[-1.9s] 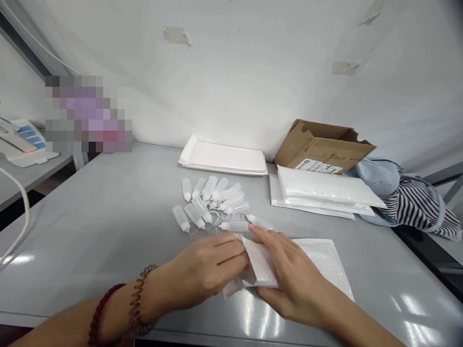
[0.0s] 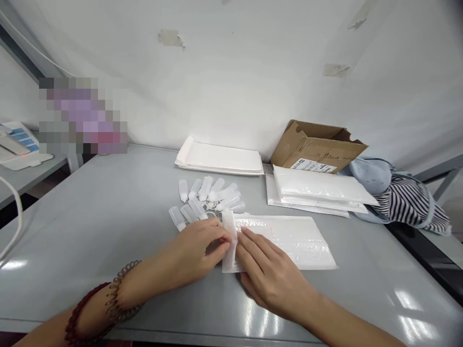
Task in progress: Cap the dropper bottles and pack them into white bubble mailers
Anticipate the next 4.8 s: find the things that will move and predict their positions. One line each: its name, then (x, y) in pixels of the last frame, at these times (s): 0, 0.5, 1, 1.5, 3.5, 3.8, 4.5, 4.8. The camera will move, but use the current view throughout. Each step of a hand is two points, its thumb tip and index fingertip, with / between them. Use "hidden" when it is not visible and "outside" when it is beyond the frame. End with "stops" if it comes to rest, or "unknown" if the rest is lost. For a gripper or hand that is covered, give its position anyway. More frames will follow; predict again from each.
white bubble mailer: (279, 243) (296, 248) (351, 203) (334, 178) stops
white bubble mailer: (219, 156) (219, 156) (219, 156) (219, 156) (233, 163) (238, 184) (252, 244) (277, 262)
left hand: (227, 241)/(231, 251) (236, 249)/(253, 244) (278, 201)/(266, 217) (294, 180)/(287, 180) (224, 181)/(217, 189) unknown
right hand: (245, 264)/(233, 245) (278, 279)/(251, 259) (307, 307)/(291, 320) (301, 295)/(282, 296) (300, 267)/(291, 276) unknown

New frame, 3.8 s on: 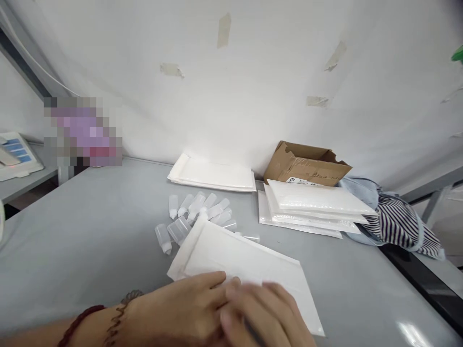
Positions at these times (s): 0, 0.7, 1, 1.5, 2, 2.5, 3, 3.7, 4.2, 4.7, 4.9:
white bubble mailer: (228, 203) (240, 267) (264, 290) (273, 280) (275, 270) (273, 271) (273, 284) (271, 270) (271, 270) stops
small clear dropper bottle: (185, 229) (185, 229) (185, 229) (185, 229) (194, 233) (206, 238) hidden hidden hidden hidden hidden
small clear dropper bottle: (176, 233) (176, 233) (176, 233) (176, 233) (176, 233) (176, 233) (176, 233) (176, 233) (183, 239) (215, 257) (217, 261)

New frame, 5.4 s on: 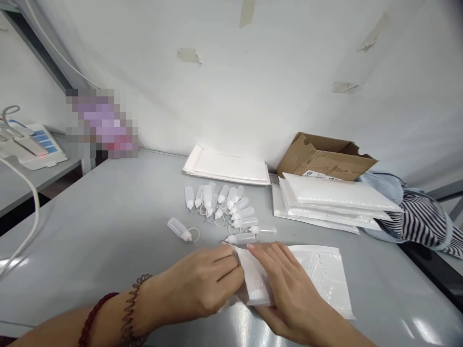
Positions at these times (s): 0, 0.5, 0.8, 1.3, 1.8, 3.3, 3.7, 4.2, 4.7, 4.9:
white bubble mailer: (289, 278) (291, 278) (291, 277) (290, 271) (291, 264) (290, 278) (282, 266) (285, 266) (279, 262) (275, 261)
small clear dropper bottle: (179, 229) (179, 229) (179, 229) (179, 229) (189, 237) hidden hidden hidden hidden hidden
left hand: (239, 269)/(236, 287) (239, 281)/(251, 300) (235, 266)/(239, 280) (222, 246)/(228, 246) (193, 238)/(194, 241) (229, 265)/(243, 266) (231, 243)/(218, 266) (233, 251)/(217, 268) (230, 244)/(212, 265) (226, 242)/(211, 262)
right hand: (257, 287)/(248, 249) (256, 291)/(244, 253) (257, 286)/(248, 248) (261, 274)/(253, 239) (270, 264)/(262, 228) (270, 284)/(256, 249) (268, 275)/(263, 243) (252, 277)/(240, 242) (267, 276)/(253, 238) (265, 278)/(258, 227)

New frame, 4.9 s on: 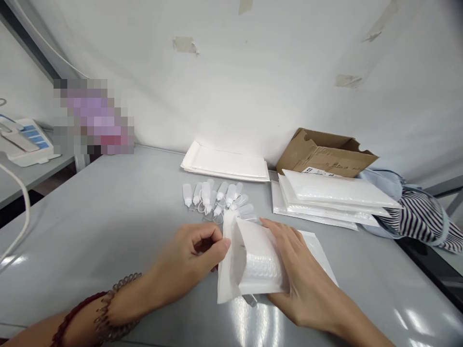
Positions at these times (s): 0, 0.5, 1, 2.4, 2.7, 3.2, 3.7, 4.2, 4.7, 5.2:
white bubble mailer: (275, 258) (280, 265) (280, 266) (289, 251) (284, 260) (300, 270) (348, 229) (349, 184) stops
left hand: (226, 240)/(210, 260) (226, 258)/(224, 277) (231, 264)/(245, 277) (232, 256)/(248, 250) (234, 285)/(249, 273) (239, 266)/(250, 262) (285, 231)/(264, 246) (315, 181)/(306, 190) (256, 173)/(247, 174) (226, 171)/(221, 164)
right hand: (265, 275)/(258, 224) (261, 272)/(252, 231) (265, 271)/(257, 228) (271, 264)/(251, 251) (281, 291)/(256, 285) (271, 301)/(261, 302) unknown

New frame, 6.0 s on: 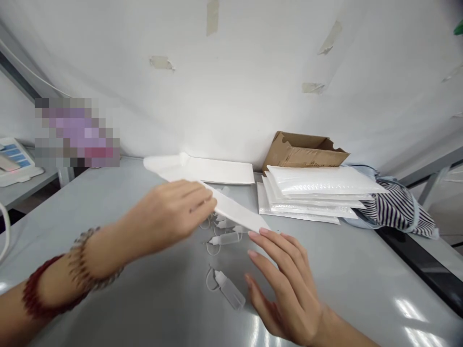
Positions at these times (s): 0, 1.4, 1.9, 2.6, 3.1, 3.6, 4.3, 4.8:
white bubble mailer: (210, 196) (256, 259) (273, 218) (264, 247) (261, 257) (259, 261) (258, 262) (283, 230)
small clear dropper bottle: (229, 289) (229, 289) (228, 292) (223, 242) hidden hidden hidden hidden
left hand: (213, 215)/(215, 220) (223, 264)/(217, 269) (226, 295)/(226, 282) (212, 243)/(221, 238) (215, 253)/(222, 261) (213, 269)/(209, 293) (214, 286)/(231, 302) (212, 245)/(214, 241)
right hand: (257, 273)/(250, 256) (250, 267)/(242, 228) (274, 227)/(274, 207) (262, 254)/(246, 230) (252, 265)/(237, 236) (248, 269)/(233, 243) (249, 271)/(234, 242) (276, 237)/(270, 209)

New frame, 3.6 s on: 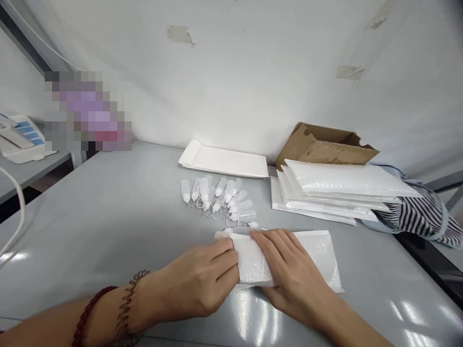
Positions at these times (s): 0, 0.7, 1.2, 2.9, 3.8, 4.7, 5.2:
white bubble mailer: (281, 258) (279, 259) (308, 228) (283, 262) (287, 240) (315, 269) (283, 246)
small clear dropper bottle: (186, 190) (186, 190) (186, 190) (186, 190) (186, 190) (175, 189) (230, 236)
left hand: (231, 262)/(225, 285) (230, 278)/(247, 296) (225, 236)/(227, 233) (230, 254)/(239, 273) (204, 203)/(210, 202) (178, 191)/(179, 189) (222, 243)/(231, 233)
right hand: (263, 264)/(248, 236) (265, 266)/(250, 236) (295, 234)/(291, 205) (266, 263)/(250, 235) (278, 247)/(271, 216) (301, 256)/(305, 205) (268, 254)/(258, 221)

